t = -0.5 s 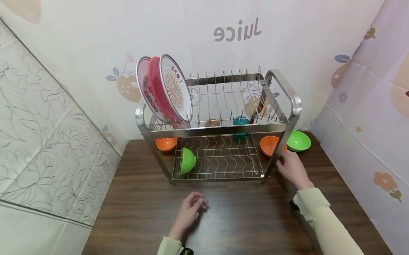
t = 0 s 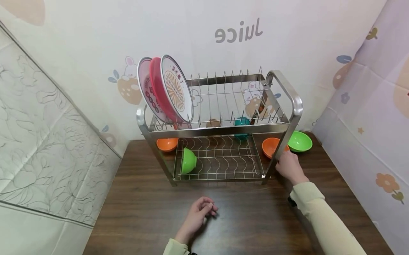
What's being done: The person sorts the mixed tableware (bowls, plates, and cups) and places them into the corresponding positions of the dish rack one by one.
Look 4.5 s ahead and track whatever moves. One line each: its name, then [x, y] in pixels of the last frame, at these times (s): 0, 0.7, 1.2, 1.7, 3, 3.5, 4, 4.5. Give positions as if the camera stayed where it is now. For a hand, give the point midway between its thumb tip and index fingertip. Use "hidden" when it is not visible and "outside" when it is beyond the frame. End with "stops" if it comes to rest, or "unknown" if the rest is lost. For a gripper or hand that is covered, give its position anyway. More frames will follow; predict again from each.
orange plastic bowl: [274, 148] [282, 156] [288, 171] [289, 187] [233, 208] [228, 211] [226, 213] [225, 210]
left hand: [219, 205] [216, 205] [199, 199] [193, 198] [221, 203] [229, 217] [228, 217] [224, 213]
right hand: [288, 165] [282, 165] [292, 176] [298, 187] [242, 211] [237, 214] [237, 210] [245, 201]

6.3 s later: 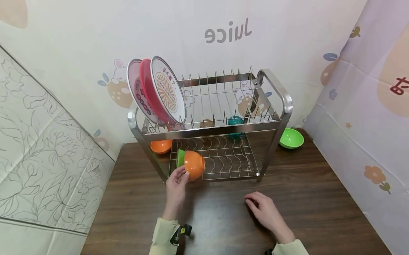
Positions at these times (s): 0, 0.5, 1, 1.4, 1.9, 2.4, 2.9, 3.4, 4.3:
left hand: [193, 170] [193, 168] [192, 167] [197, 167] [198, 170] [197, 173] [194, 180] [197, 190] [202, 198]
right hand: [252, 201] [238, 210] [235, 210] [238, 208] [255, 197] [270, 191] [280, 181] [284, 170] [291, 156]

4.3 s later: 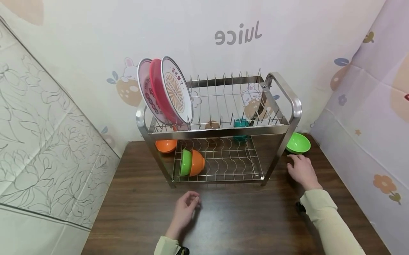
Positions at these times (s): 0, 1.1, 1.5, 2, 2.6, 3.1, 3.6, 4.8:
green plastic bowl: [298, 144] [298, 144] [298, 144] [299, 142] [299, 152] [299, 161] [299, 173] [270, 192]
left hand: [205, 199] [225, 210] [223, 210] [222, 209] [218, 207] [195, 199] [192, 199] [207, 200]
right hand: [296, 160] [298, 157] [298, 156] [300, 151] [295, 159] [296, 167] [298, 180] [277, 196]

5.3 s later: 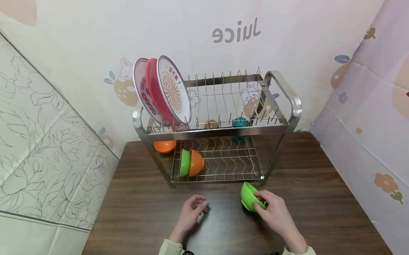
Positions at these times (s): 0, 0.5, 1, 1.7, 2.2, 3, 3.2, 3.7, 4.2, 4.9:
green plastic bowl: [252, 198] [236, 202] [229, 208] [229, 210] [229, 212] [222, 203] [221, 201] [216, 190] [213, 179] [206, 170]
left hand: [212, 203] [220, 203] [224, 207] [231, 218] [233, 220] [225, 213] [223, 211] [217, 201] [213, 189] [209, 177]
right hand: [260, 201] [245, 206] [238, 213] [238, 213] [240, 211] [257, 199] [263, 197] [269, 197] [274, 197] [280, 194]

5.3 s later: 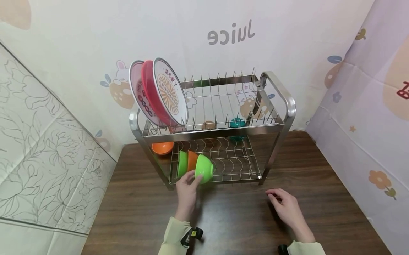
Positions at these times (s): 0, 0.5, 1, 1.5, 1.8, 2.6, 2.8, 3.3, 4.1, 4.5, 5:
left hand: [207, 174] [206, 170] [205, 171] [204, 172] [202, 176] [196, 186] [187, 189] [166, 186] [160, 171] [162, 163] [166, 152]
right hand: [275, 194] [265, 199] [258, 201] [252, 204] [254, 202] [271, 195] [272, 195] [271, 196] [268, 197] [258, 201] [252, 206]

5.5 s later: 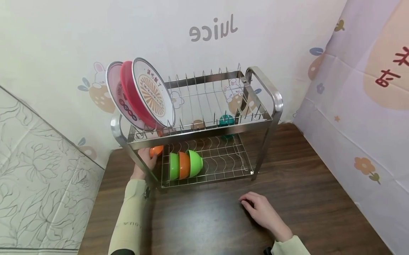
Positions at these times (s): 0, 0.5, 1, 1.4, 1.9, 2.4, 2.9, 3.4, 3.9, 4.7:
orange plastic bowl: [154, 150] [153, 150] [152, 151] [148, 154] [146, 162] [141, 177] [140, 195] [151, 204] [165, 210] [197, 211]
left hand: [159, 149] [164, 156] [164, 159] [159, 162] [149, 171] [143, 180] [141, 194] [152, 203] [167, 210] [198, 211]
right hand: [246, 202] [248, 202] [257, 195] [271, 189] [270, 191] [266, 191] [257, 195] [252, 198] [248, 199] [241, 202]

